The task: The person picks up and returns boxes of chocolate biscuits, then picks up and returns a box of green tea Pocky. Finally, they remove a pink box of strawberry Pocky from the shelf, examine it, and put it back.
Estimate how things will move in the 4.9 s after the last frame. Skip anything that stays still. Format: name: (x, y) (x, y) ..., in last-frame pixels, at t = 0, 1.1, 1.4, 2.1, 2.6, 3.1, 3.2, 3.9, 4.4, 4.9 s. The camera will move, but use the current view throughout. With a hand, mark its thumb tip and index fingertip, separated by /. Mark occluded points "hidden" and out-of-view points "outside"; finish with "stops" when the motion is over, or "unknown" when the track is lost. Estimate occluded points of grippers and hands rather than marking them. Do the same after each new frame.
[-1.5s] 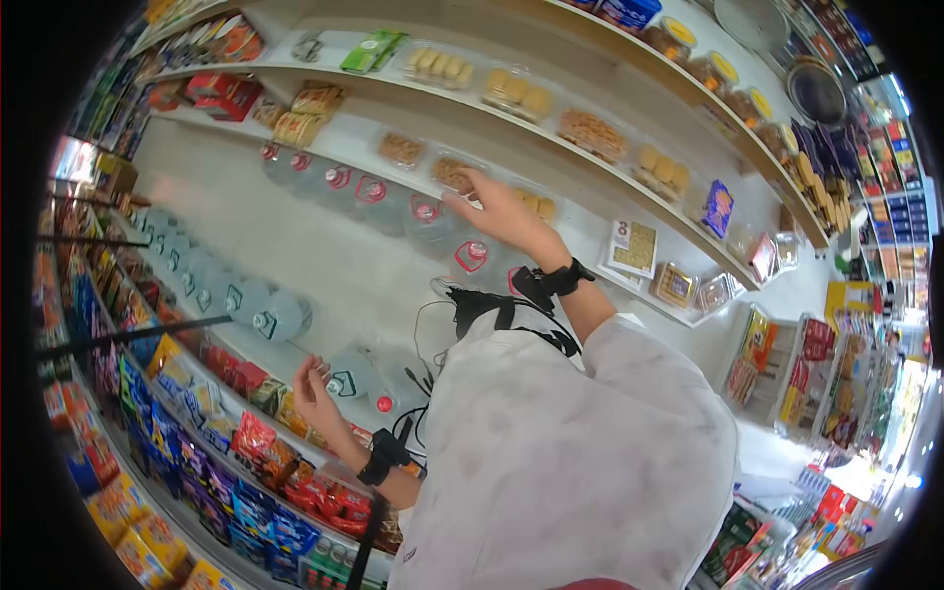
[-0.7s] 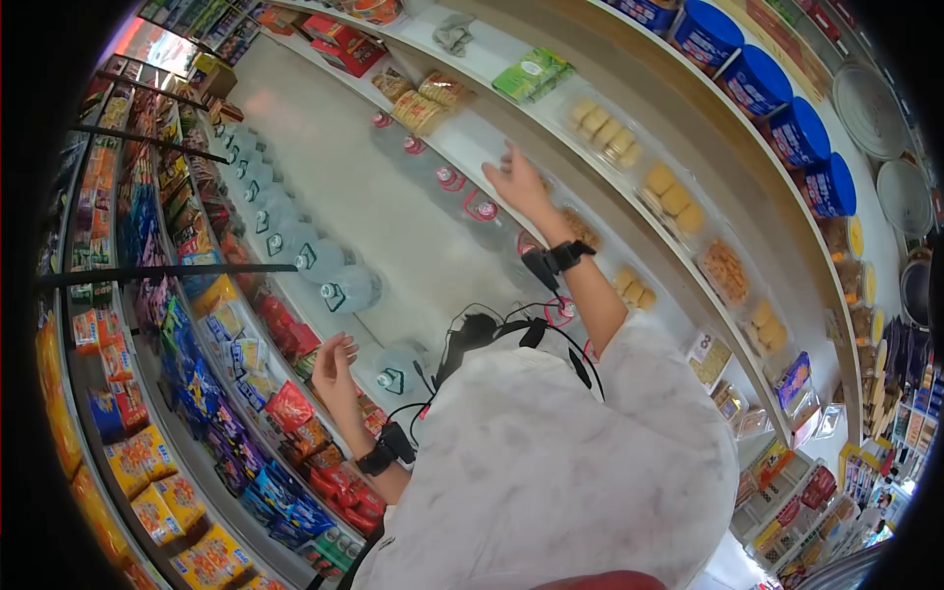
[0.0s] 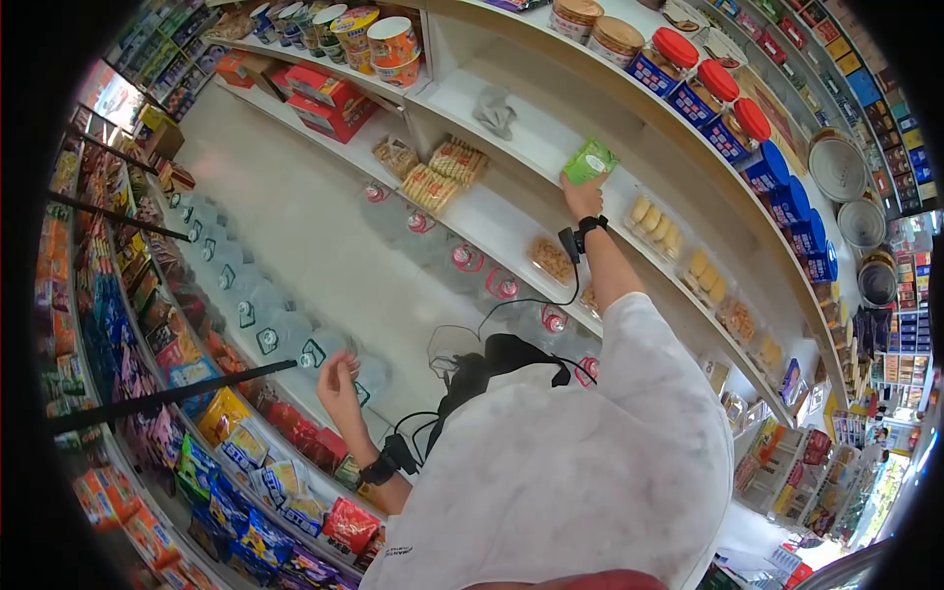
green Pocky box: hidden (597, 140) (591, 141) (471, 123) (365, 499) outside outside outside outside outside
green biscuit box with white circle: (588, 162) (559, 141) (551, 151) (551, 151) hidden hidden hidden hidden hidden hidden
left hand: (340, 361)/(343, 353) (371, 204)/(374, 203) (342, 221)/(346, 219) (347, 317)/(350, 312) (437, 526)/(431, 523) (533, 576)/(538, 581) (553, 578)/(560, 581) (673, 589)/outside outside outside
right hand: (557, 177)/(608, 173) (541, 154)/(582, 139) (571, 147)/(604, 151) (476, 141)/(487, 135) (385, 473)/(365, 465) (509, 559)/(498, 580) (523, 570)/(514, 587) outside outside outside

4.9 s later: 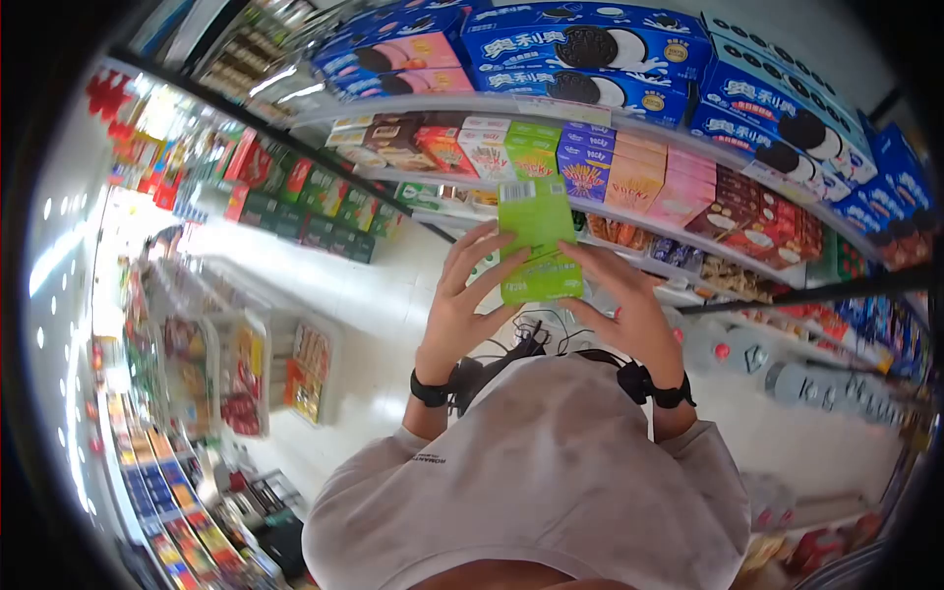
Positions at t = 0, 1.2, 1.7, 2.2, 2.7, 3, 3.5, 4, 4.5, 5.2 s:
green Pocky box: (537, 240) (513, 133) (527, 116) (542, 114) stops
left hand: (522, 298)/(525, 258) (498, 151)/(507, 123) (514, 122)/(513, 105) (530, 111)/(526, 94) (530, 117)/(533, 103) (534, 112)/(538, 97) (544, 115)/(548, 102) stops
right hand: (565, 305)/(565, 243) (559, 327)/(571, 299) (566, 335)/(579, 309) (574, 341)/(586, 319) (580, 345)/(592, 322) stops

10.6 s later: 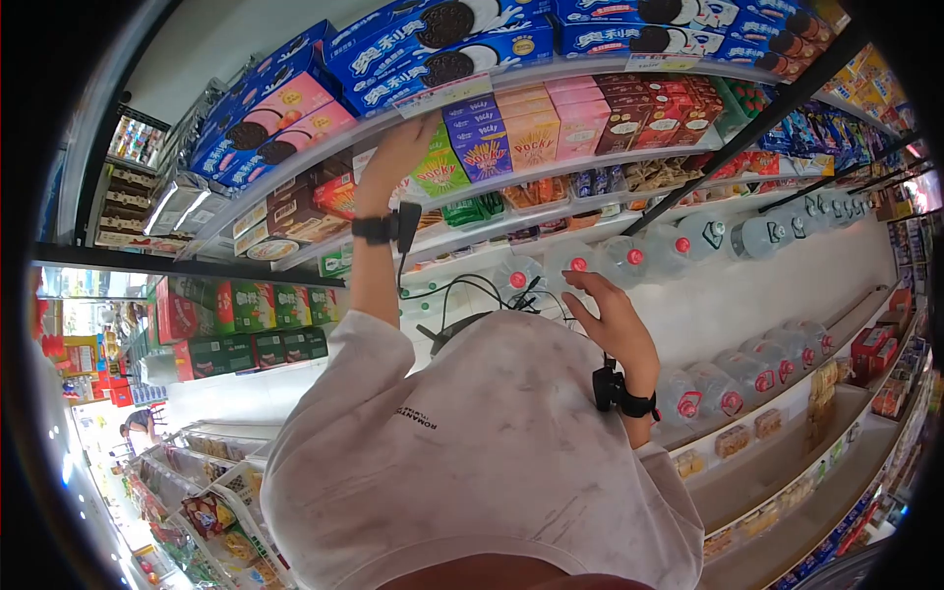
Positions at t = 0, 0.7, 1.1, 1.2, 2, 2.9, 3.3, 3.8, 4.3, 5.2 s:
green biscuit box with white circle: hidden hidden hidden hidden hidden hidden hidden (841, 450) (841, 450) (881, 416)
left hand: (434, 128)/(432, 113) (357, 261)/(356, 244) (345, 277)/(341, 260) (345, 278)/(340, 261) (338, 285)/(333, 269) (568, 281)/(562, 274) (786, 307)/(784, 302) (855, 290)/(852, 293) (874, 289)/(873, 292) (896, 356)/(892, 353)
right hand: (568, 298)/(569, 275) (455, 179)/(451, 146) (432, 148)/(437, 119) (435, 150)/(440, 120) (425, 133)/(437, 106) (735, 268)/(735, 250) (832, 396)/(831, 389) (849, 415)/(846, 413) (851, 429)/(847, 434) (878, 407)/(874, 419)

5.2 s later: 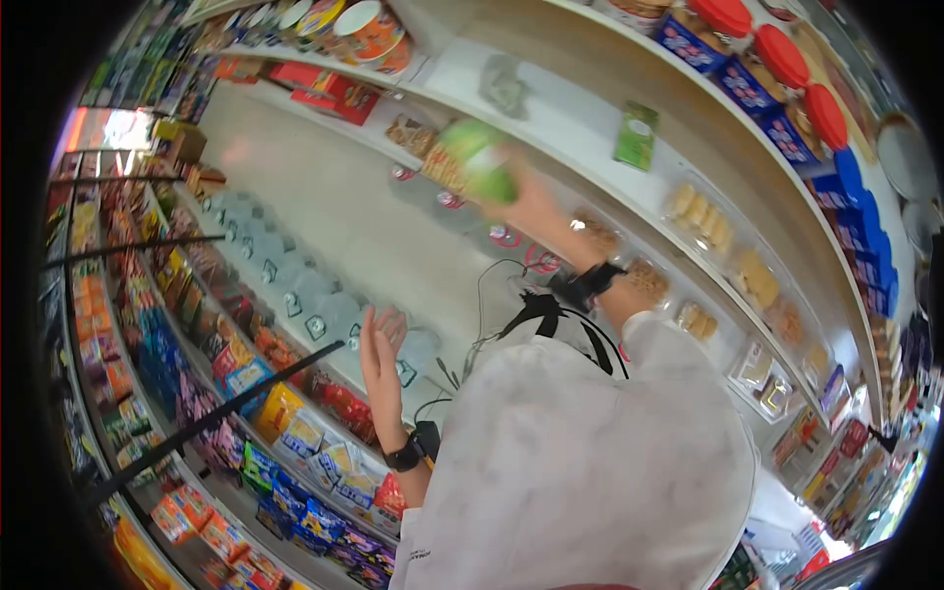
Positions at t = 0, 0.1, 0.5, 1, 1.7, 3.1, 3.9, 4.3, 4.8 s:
green biscuit box with white circle: (479, 161) (414, 261) (359, 347) (353, 432) (414, 571) outside outside outside outside
green biscuit box with white circle: (636, 136) (636, 136) (639, 131) (579, 113) (434, 550) (560, 586) outside outside outside
left hand: (381, 332)/(377, 311) (381, 309)/(379, 286) (356, 352)/(335, 341) (347, 438)/(338, 430) (411, 571)/(405, 562) outside outside outside outside
right hand: (481, 209)/(494, 157) (429, 299)/(422, 233) (583, 126)/(625, 105) (555, 138)/(579, 117) (428, 562)/(397, 562) outside outside outside outside

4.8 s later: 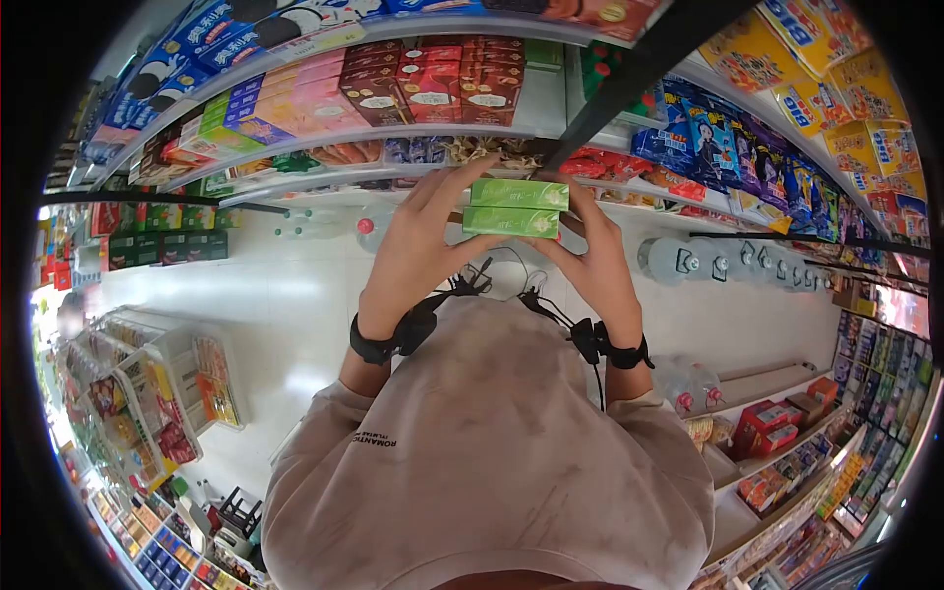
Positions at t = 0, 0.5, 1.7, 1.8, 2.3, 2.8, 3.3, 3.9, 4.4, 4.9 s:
green biscuit box with white circle: (510, 223) (519, 189) (550, 204) (543, 187) (538, 172) (555, 152) (575, 108) (578, 104) (579, 99) (574, 88)
green biscuit box with white circle: (519, 195) (526, 159) (552, 176) (543, 160) (538, 142) (552, 120) (572, 81) (582, 78) (586, 77) (581, 68)
left hand: (502, 237)/(496, 158) (517, 215)/(479, 117) (521, 215)/(523, 154) (518, 202)/(514, 142) (497, 180)/(514, 118) (518, 163)/(532, 102) (533, 117)/(551, 63) (532, 108)/(564, 58) (534, 100)/(572, 55) (531, 91)/(563, 49)
right hand: (531, 239)/(552, 173) (498, 225)/(551, 141) (590, 218)/(605, 160) (619, 199)/(630, 154) (685, 140)/(675, 124) (677, 110)/(669, 91) (664, 68)/(625, 58) (652, 68)/(617, 57) (623, 77)/(609, 60) (608, 85)/(606, 54)

